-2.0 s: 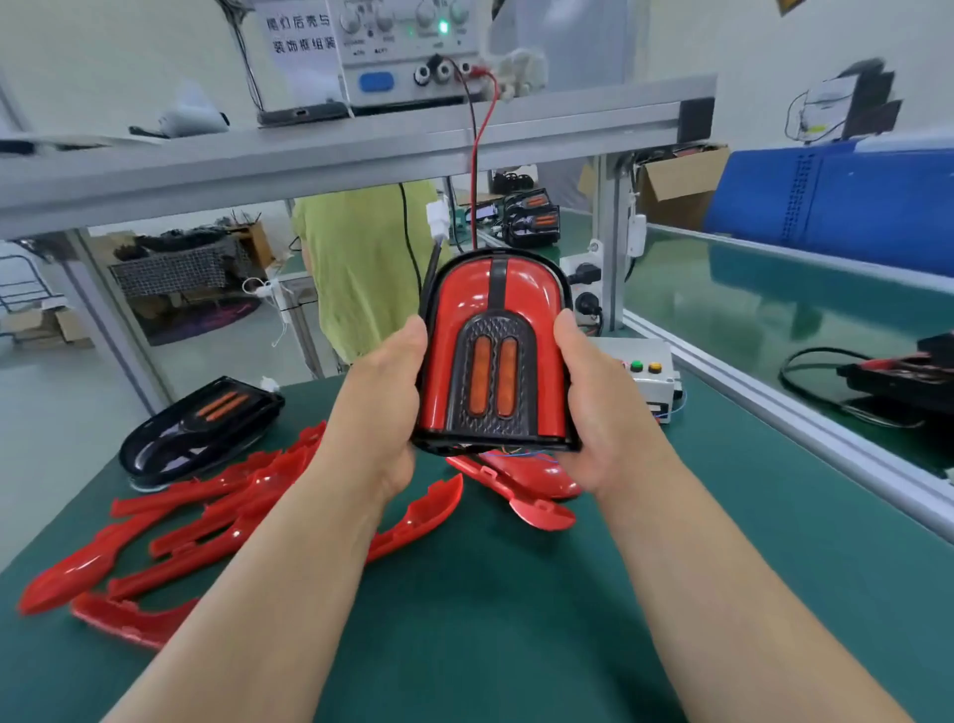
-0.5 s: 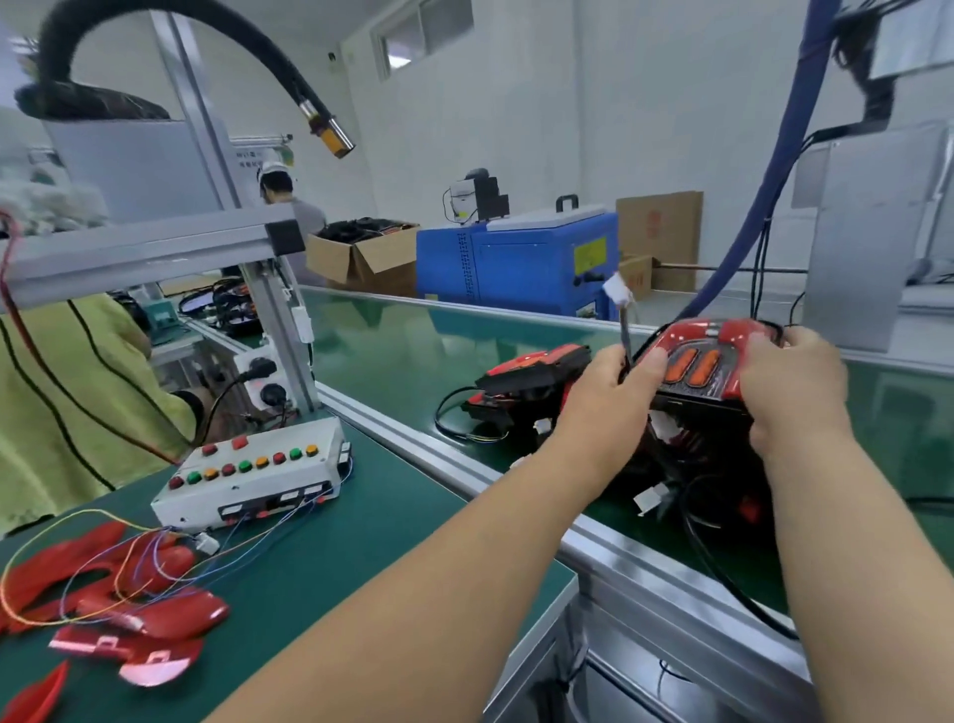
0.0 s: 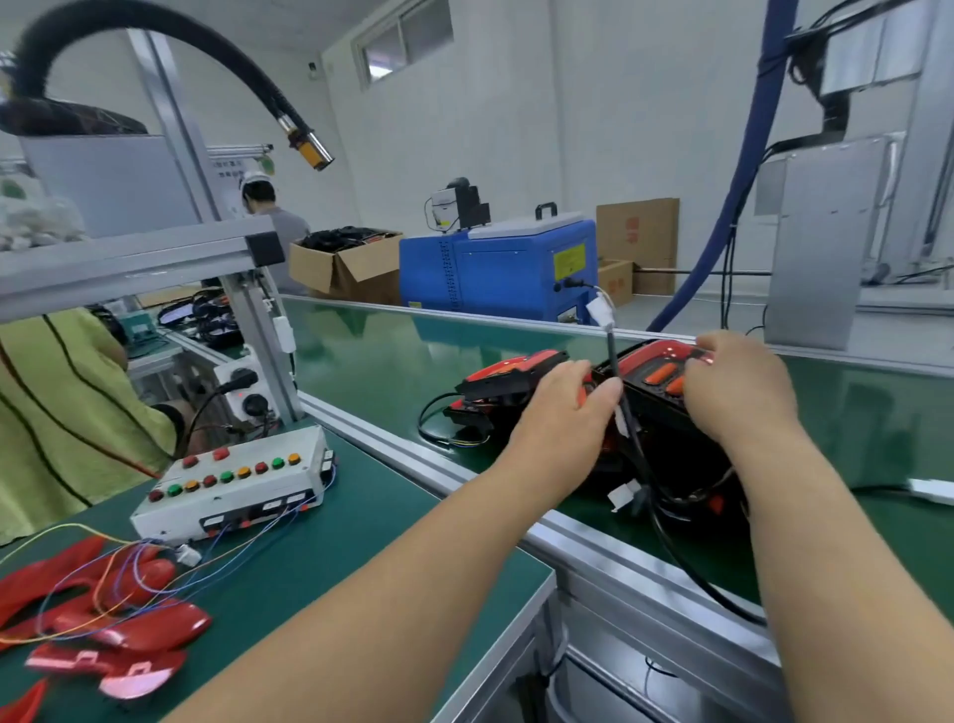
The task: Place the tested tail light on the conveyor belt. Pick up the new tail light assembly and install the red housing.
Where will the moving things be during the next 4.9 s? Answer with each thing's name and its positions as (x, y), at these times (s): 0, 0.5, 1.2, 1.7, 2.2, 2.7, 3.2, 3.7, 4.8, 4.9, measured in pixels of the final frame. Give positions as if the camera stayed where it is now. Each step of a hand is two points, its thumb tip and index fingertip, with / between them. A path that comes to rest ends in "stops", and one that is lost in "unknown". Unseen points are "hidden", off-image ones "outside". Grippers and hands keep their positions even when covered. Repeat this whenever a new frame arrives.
left hand: (617, 377)/(607, 368) (376, 412)/(386, 386) outside outside outside outside outside outside outside outside
right hand: (698, 363)/(686, 349) (529, 323)/(527, 296) outside outside outside outside outside outside outside outside

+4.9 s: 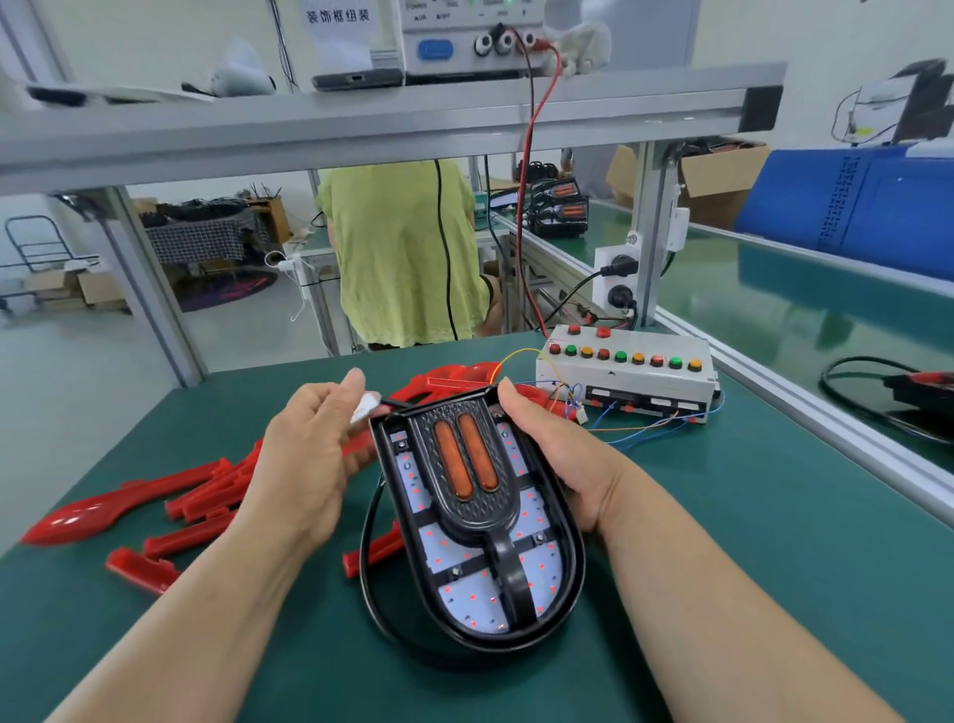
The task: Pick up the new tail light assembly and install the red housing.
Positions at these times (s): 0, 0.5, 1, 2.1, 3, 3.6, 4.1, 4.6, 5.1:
black tail light assembly: (477, 514) (493, 508) (482, 545) (491, 364) (524, 345) (526, 341) (527, 341) (506, 363) (493, 381)
curved red housing piece: (377, 552) (377, 552) (377, 552) (377, 552) (397, 461) (388, 465) stops
curved red housing piece: (565, 475) (565, 475) (565, 475) (565, 475) (565, 475) (565, 489) (515, 518) (458, 486) (356, 460)
left hand: (360, 376)/(361, 393) (388, 390)/(412, 423) (414, 462)/(426, 440) (385, 382)/(418, 390) (389, 460)/(401, 446) (509, 496)/(526, 450) (474, 509)/(480, 516) (437, 495)/(443, 483) (355, 490)/(364, 468)
right hand: (495, 382)/(442, 435) (511, 376)/(452, 415) (469, 404)/(430, 456) (581, 332)/(518, 333) (623, 331)/(575, 327) (624, 333)/(574, 328) (624, 334)/(577, 329) (594, 341)/(543, 336) (592, 338)/(518, 348)

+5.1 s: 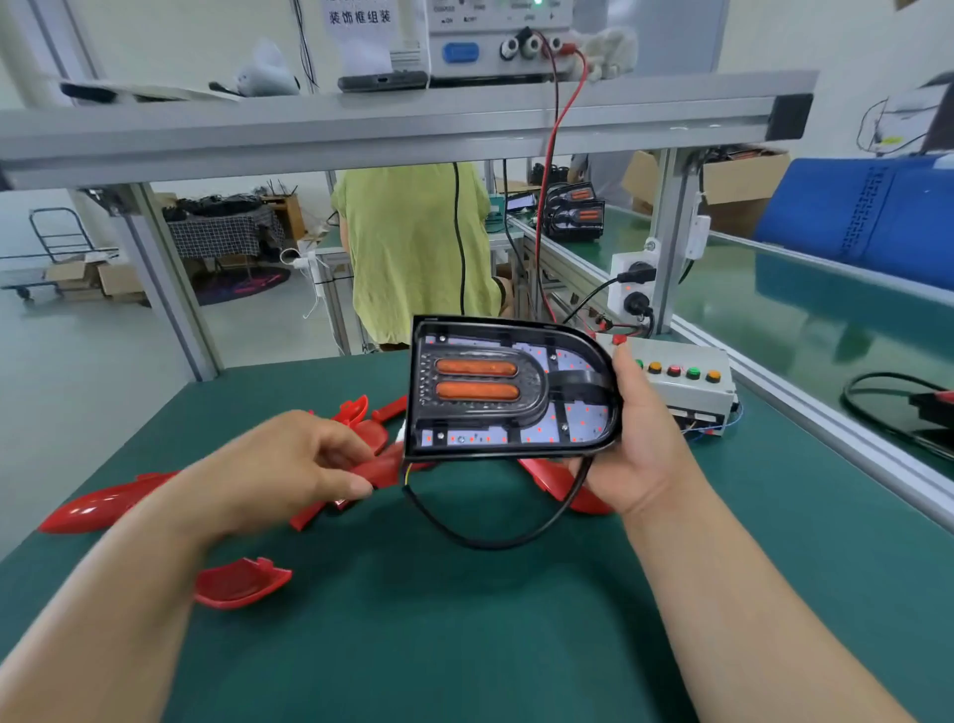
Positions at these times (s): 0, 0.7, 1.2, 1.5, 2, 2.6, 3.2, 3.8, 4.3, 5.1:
black tail light assembly: (511, 388) (474, 451) (472, 456) stops
curved red housing piece: (380, 468) (497, 471) (508, 489) (511, 495) stops
left hand: (368, 492)/(378, 470) (470, 513)/(491, 457) (475, 518)/(503, 468) (463, 526)/(496, 480) (468, 526)/(498, 478) (464, 528)/(497, 485) (466, 529)/(499, 484) stops
right hand: (610, 346)/(536, 354) (553, 405)/(494, 423) (554, 407)/(506, 422) (551, 402)/(504, 419) (517, 443)/(498, 421) (544, 412)/(502, 431) (562, 401)/(512, 429) (558, 405)/(510, 431) stops

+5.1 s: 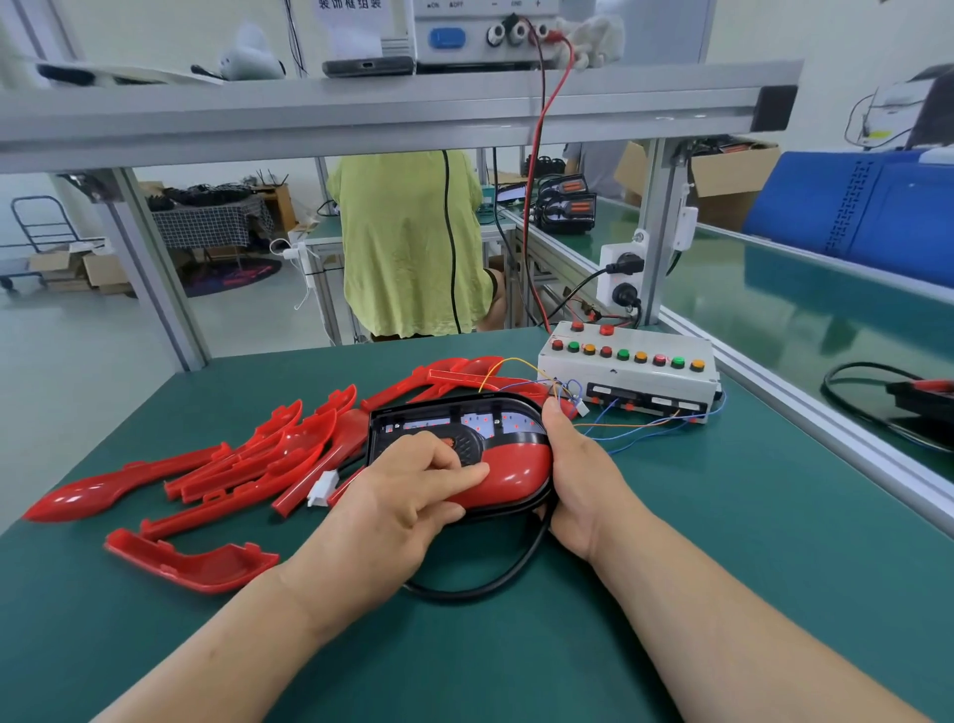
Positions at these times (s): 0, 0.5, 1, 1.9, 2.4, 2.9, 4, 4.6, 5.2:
black tail light assembly: (461, 447) (461, 448) (455, 443) (458, 447) (454, 443) (450, 448) (440, 456) stops
curved red housing piece: (498, 480) (498, 481) (470, 478) (471, 486) (469, 476) (493, 461) (484, 471) (489, 480) (491, 480)
left hand: (452, 508)/(491, 468) (458, 507)/(495, 465) (398, 401)/(405, 389) (400, 498)/(417, 503) (402, 480)/(403, 492) (514, 481)/(502, 411) (506, 500)/(501, 443) (507, 501)/(509, 450) (508, 504)/(512, 451)
right hand: (540, 396)/(498, 419) (525, 395)/(486, 415) (499, 445)/(491, 407) (497, 454)/(493, 411) (519, 400)/(482, 407) (544, 387)/(494, 409) (525, 403)/(484, 425) (536, 399)/(486, 420) (531, 398)/(486, 422)

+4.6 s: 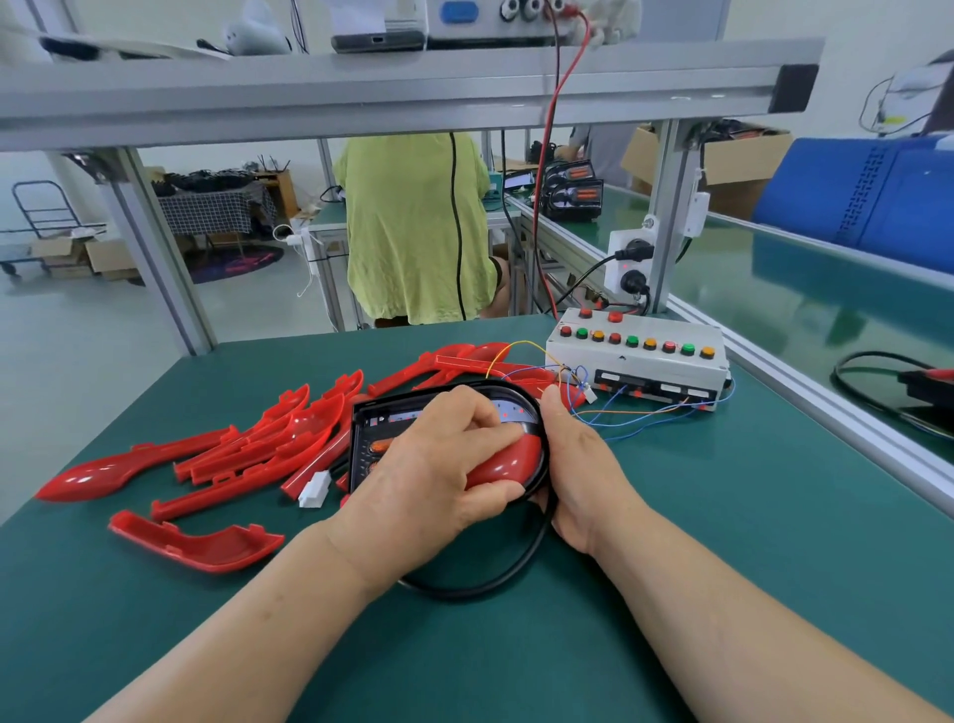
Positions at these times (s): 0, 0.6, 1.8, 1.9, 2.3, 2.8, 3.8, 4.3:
black tail light assembly: (450, 440) (449, 441) (451, 444) (453, 443) (470, 424) (476, 419) (470, 435) (473, 455)
curved red housing piece: (499, 464) (502, 464) (498, 473) (498, 471) (473, 462) (484, 456) (481, 466) (485, 484)
left hand: (518, 485)/(520, 434) (518, 488)/(522, 435) (528, 507)/(511, 399) (530, 510)/(510, 410) (391, 415)/(374, 402) (399, 451)/(424, 461) (410, 433)/(380, 486) (349, 451)/(321, 445)
right hand: (545, 384)/(495, 405) (541, 383)/(495, 407) (481, 465)/(484, 417) (484, 462)/(487, 414) (514, 440)/(502, 399) (517, 438)/(504, 400) (527, 392)/(503, 402) (521, 404)/(504, 408)

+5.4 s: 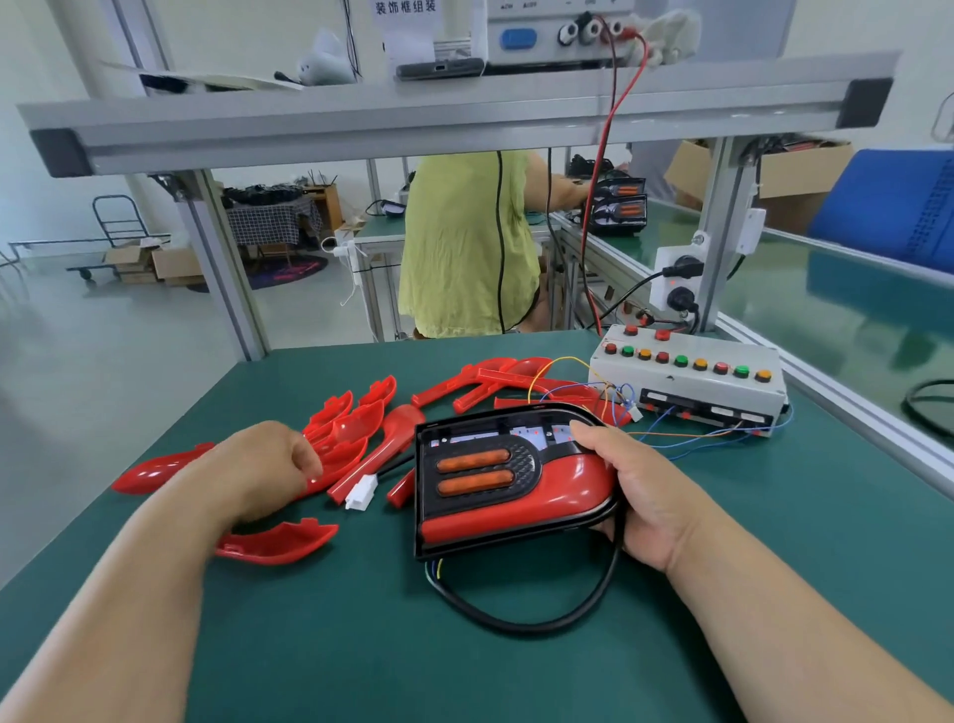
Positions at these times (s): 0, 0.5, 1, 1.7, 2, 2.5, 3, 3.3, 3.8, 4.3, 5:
black tail light assembly: (514, 476) (507, 480) (490, 502) (493, 494) (496, 495) (497, 503) (502, 493) (502, 495) (512, 495) (504, 491) (501, 488)
curved red housing piece: (525, 507) (522, 511) (508, 536) (510, 531) (512, 530) (511, 539) (513, 531) (513, 533) (523, 533) (515, 531) (510, 528)
curved red housing piece: (316, 468) (430, 405) (507, 434) (512, 432) (516, 434) (514, 447) (502, 438) (501, 441) (510, 439) (502, 438) (503, 436)
left hand: (293, 482)/(316, 484) (409, 407)/(442, 389) (485, 408)/(503, 409) (466, 439)/(499, 411) (464, 444)/(495, 411) (480, 452)/(517, 432) (429, 413)/(467, 441) (441, 428)/(479, 456) (447, 430)/(464, 447) (443, 423)/(485, 447) (444, 419)/(473, 432)
right hand: (563, 425)/(555, 428) (589, 398)/(541, 423) (567, 398)/(512, 432) (590, 393)/(537, 415) (587, 394)/(535, 421) (539, 448)/(524, 433) (546, 445)/(528, 430) (546, 448)/(531, 432) (554, 447)/(538, 430) (550, 432)/(529, 432) (591, 393)/(531, 418)

